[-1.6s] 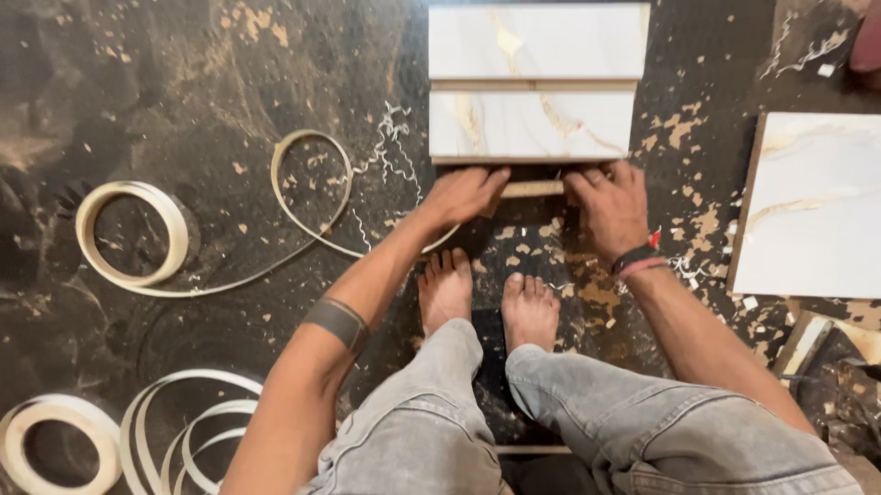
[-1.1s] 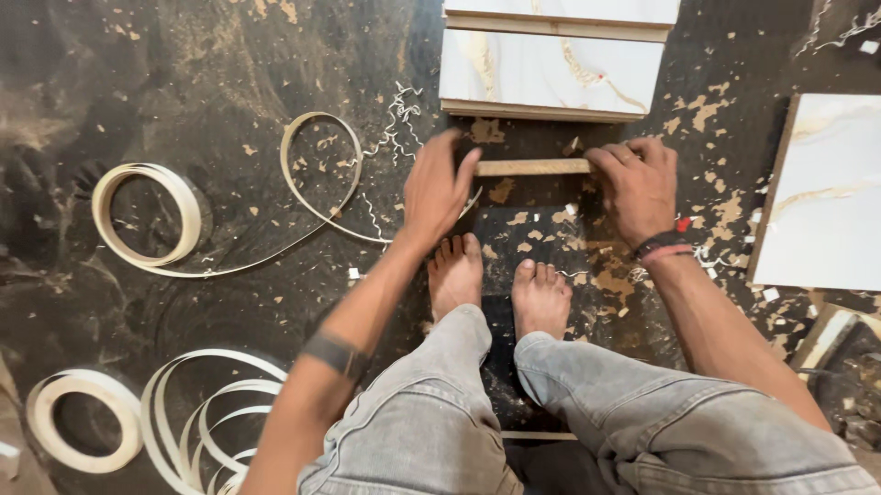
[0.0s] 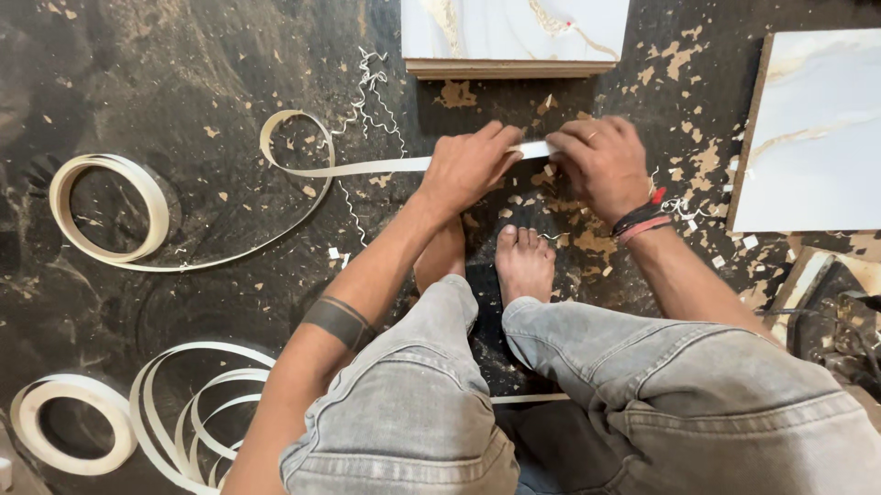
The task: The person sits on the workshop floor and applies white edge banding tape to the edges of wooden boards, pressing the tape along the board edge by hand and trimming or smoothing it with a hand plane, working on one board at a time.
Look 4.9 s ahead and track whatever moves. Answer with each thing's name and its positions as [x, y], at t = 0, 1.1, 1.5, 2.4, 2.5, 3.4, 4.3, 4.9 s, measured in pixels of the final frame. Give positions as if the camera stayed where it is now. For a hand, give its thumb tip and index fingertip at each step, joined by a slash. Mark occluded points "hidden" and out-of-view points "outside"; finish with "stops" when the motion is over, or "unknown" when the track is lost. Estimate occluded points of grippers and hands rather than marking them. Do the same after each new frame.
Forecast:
narrow white marble-patterned board: [520, 154] [517, 164] [524, 165] [537, 171] [537, 171] [527, 166] [488, 169] [445, 168]
roll of white edge banding tape with loose tail: [109, 209] [125, 209] [128, 209] [333, 164] [329, 160] [107, 223] stops
black electric clothes iron: [843, 330] [843, 330] [843, 330] [843, 330] [843, 330] [646, 172] [577, 158] [496, 163]
left hand: [519, 153]/[516, 137] [514, 173]/[529, 153] [527, 172]/[539, 155] [511, 182]/[531, 167] [510, 182]/[531, 166] [526, 169]/[551, 154] [439, 173]/[434, 160] [434, 170]/[431, 157]
right hand: [562, 154]/[557, 139] [588, 167]/[591, 148] [599, 168]/[600, 147] outside outside [667, 138]/[685, 141] [584, 123]/[602, 109] [486, 133]/[508, 115]

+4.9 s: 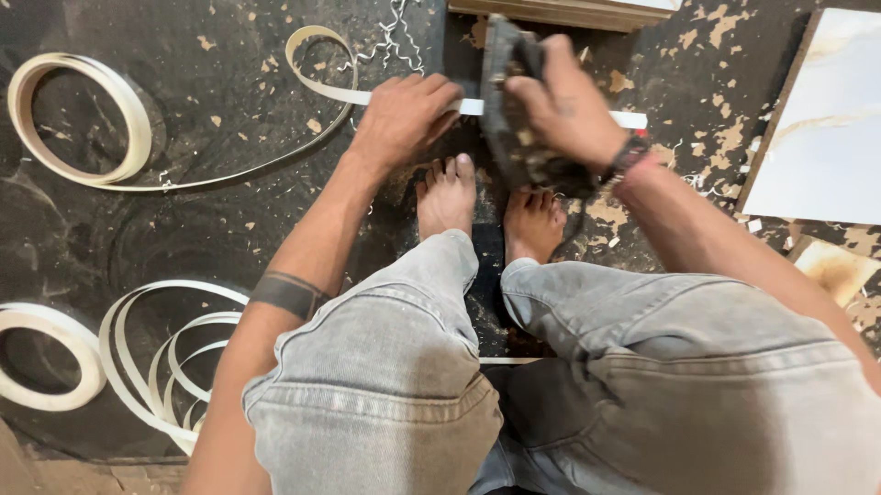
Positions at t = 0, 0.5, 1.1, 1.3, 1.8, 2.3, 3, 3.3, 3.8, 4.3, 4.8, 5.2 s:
narrow white marble-patterned board: [471, 111] [537, 116] [598, 120] [606, 120] [611, 119] [608, 119] [542, 119] [557, 123] [537, 117] [524, 123] [525, 123] [564, 120]
roll of white edge banding tape with loose tail: [80, 120] [80, 122] [68, 124] [66, 126] [60, 136] [65, 123] [80, 116] stops
black electric clothes iron: [530, 110] [667, 120] [480, 104] [477, 104] [478, 107] [477, 105] [763, 212] [811, 293] [821, 281] stops
left hand: [454, 115]/[453, 99] [450, 113]/[450, 100] [440, 102]/[435, 92] [449, 97]/[441, 93] [448, 95]/[441, 91] [344, 124]/[326, 104] [461, 126]/[466, 103] [466, 127]/[469, 104] [477, 122]/[481, 103] [483, 129]/[484, 107] [483, 129]/[487, 107] [477, 124]/[472, 106]
right hand: [518, 78]/[543, 61] [676, 92]/[694, 76] [484, 81]/[506, 64] [486, 82]/[507, 66] [492, 80]/[513, 62] [486, 78]/[507, 62] [779, 190]/[785, 179] [815, 277]/[822, 265] [575, 135]/[587, 102] [565, 132]/[568, 116] [576, 130]/[570, 113] [463, 87]/[485, 101]

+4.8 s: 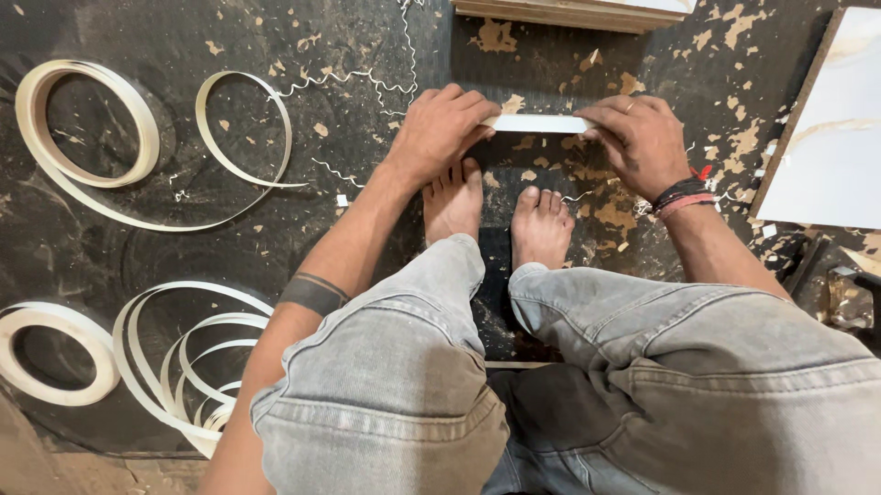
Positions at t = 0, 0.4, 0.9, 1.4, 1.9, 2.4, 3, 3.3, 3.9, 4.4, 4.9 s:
narrow white marble-patterned board: [537, 125] [577, 123] [545, 123] [539, 124] [541, 125] [560, 120] [551, 123] [553, 123] [554, 121] [523, 122] [563, 117]
left hand: [494, 131]/[497, 109] [487, 126]/[482, 108] [506, 132]/[508, 94] [478, 128]/[493, 92] [471, 137]/[480, 114] [475, 132]/[487, 106] [474, 134]/[484, 109] [474, 132]/[484, 107] [478, 132]/[489, 101] [468, 138]/[477, 111] [481, 135]/[481, 106]
right hand: [589, 131]/[583, 114] [473, 88]/[496, 102] [593, 64]/[601, 93] [579, 76]/[598, 105] [569, 79]/[585, 103] [670, 33]/[655, 65] [656, 120]/[652, 118] [663, 121]/[657, 122] [650, 133]/[653, 147] [508, 82]/[532, 74] [696, 75]/[661, 90]

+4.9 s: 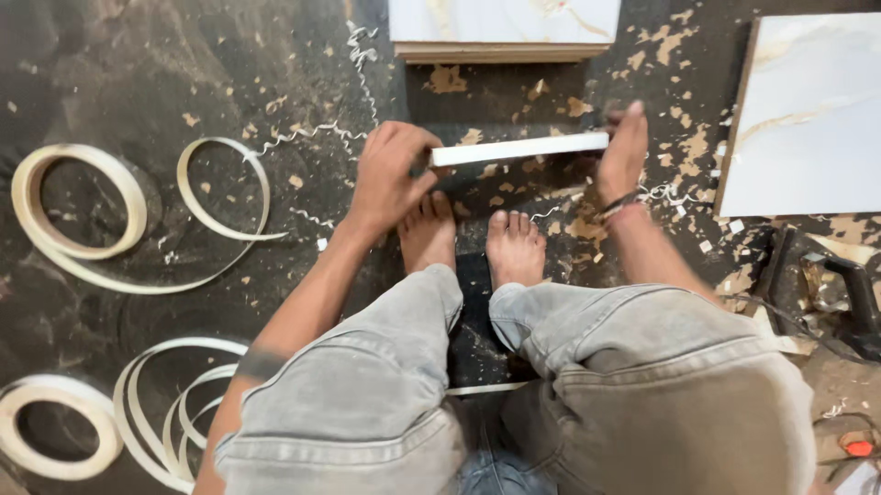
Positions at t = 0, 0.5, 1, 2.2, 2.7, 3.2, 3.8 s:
narrow white marble-patterned board: [515, 148] [476, 221] [430, 206] [458, 196] stops
slotted metal plane blade: hidden hidden hidden [549, 175] [566, 169] [555, 183] [590, 171]
left hand: [440, 174]/[436, 149] [439, 180]/[416, 149] [375, 209]/[360, 185] [403, 200]/[377, 163] [403, 203]/[378, 166] [403, 199]/[380, 163] [407, 195]/[380, 158]
right hand: [633, 96]/[607, 112] [515, 223]/[498, 194] [588, 291]/[608, 277] [559, 166]/[555, 154] [568, 178]/[569, 157] [568, 178]/[564, 163] [545, 171]/[538, 166]

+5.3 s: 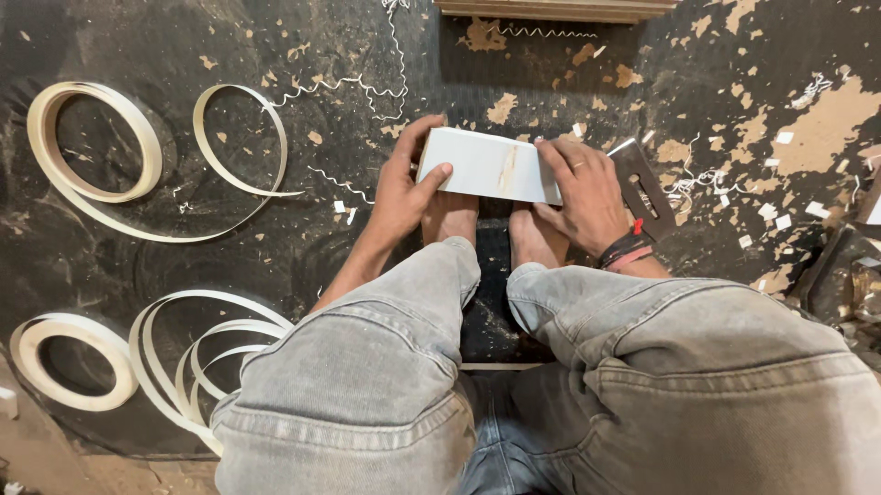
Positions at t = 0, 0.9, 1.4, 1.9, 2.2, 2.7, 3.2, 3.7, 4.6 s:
narrow white marble-patterned board: [496, 166] [509, 170] [499, 167] [499, 185] [494, 184] [485, 176] [475, 167] [470, 179] outside
slotted metal plane blade: [640, 182] [640, 182] [640, 182] [640, 182] [640, 182] [600, 189] [600, 184] [507, 82] [621, 166]
left hand: [449, 170]/[437, 121] [476, 165]/[470, 113] [458, 144]/[445, 120] [433, 124]/[442, 134] [442, 138]/[440, 121] [447, 150]/[429, 100] [474, 147]/[461, 83] [491, 150]/[457, 68] [450, 154]/[448, 111]
right hand: [536, 204]/[540, 140] [508, 211]/[528, 130] [545, 212]/[551, 145] [550, 236]/[560, 158] [544, 220]/[560, 158] [603, 176]/[602, 158] [554, 160]/[551, 148] [520, 60]/[515, 48] [768, 147]/[872, 119]

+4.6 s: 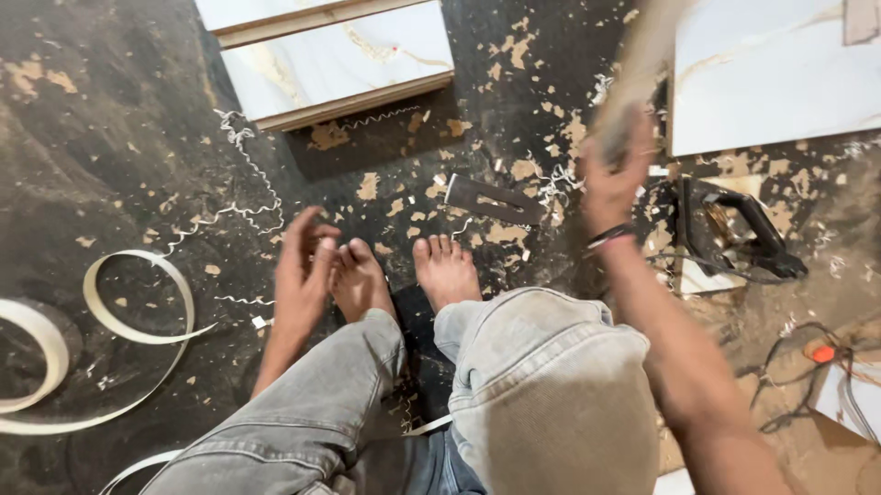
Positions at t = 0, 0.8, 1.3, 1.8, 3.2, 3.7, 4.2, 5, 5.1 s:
narrow white marble-patterned board: [637, 80] [554, 103] [473, 125] stops
narrow white marble-patterned board: [340, 60] [340, 60] [279, 80] [331, 191] [350, 189] [374, 180] stops
roll of white edge banding tape with loose tail: [16, 355] outside outside outside outside outside outside outside outside
black electric clothes iron: [736, 231] [736, 231] [736, 231] [736, 231] [736, 231] [736, 231] [736, 231] [519, 167] [483, 162]
left hand: [330, 241]/[315, 206] [194, 287]/[177, 266] [168, 326]/[161, 311] [356, 214]/[355, 195] [321, 211]/[315, 187] [400, 179]/[407, 159] [397, 182]/[401, 172] [399, 175]/[405, 165] [399, 174]/[406, 163]
right hand: [582, 142]/[638, 99] [456, 109]/[457, 64] [424, 87]/[412, 74] [428, 175]/[409, 145] [466, 157]/[456, 143] [462, 152]/[454, 139] [677, 142]/[692, 129] [538, 124]/[564, 126] [494, 110]/[524, 110]

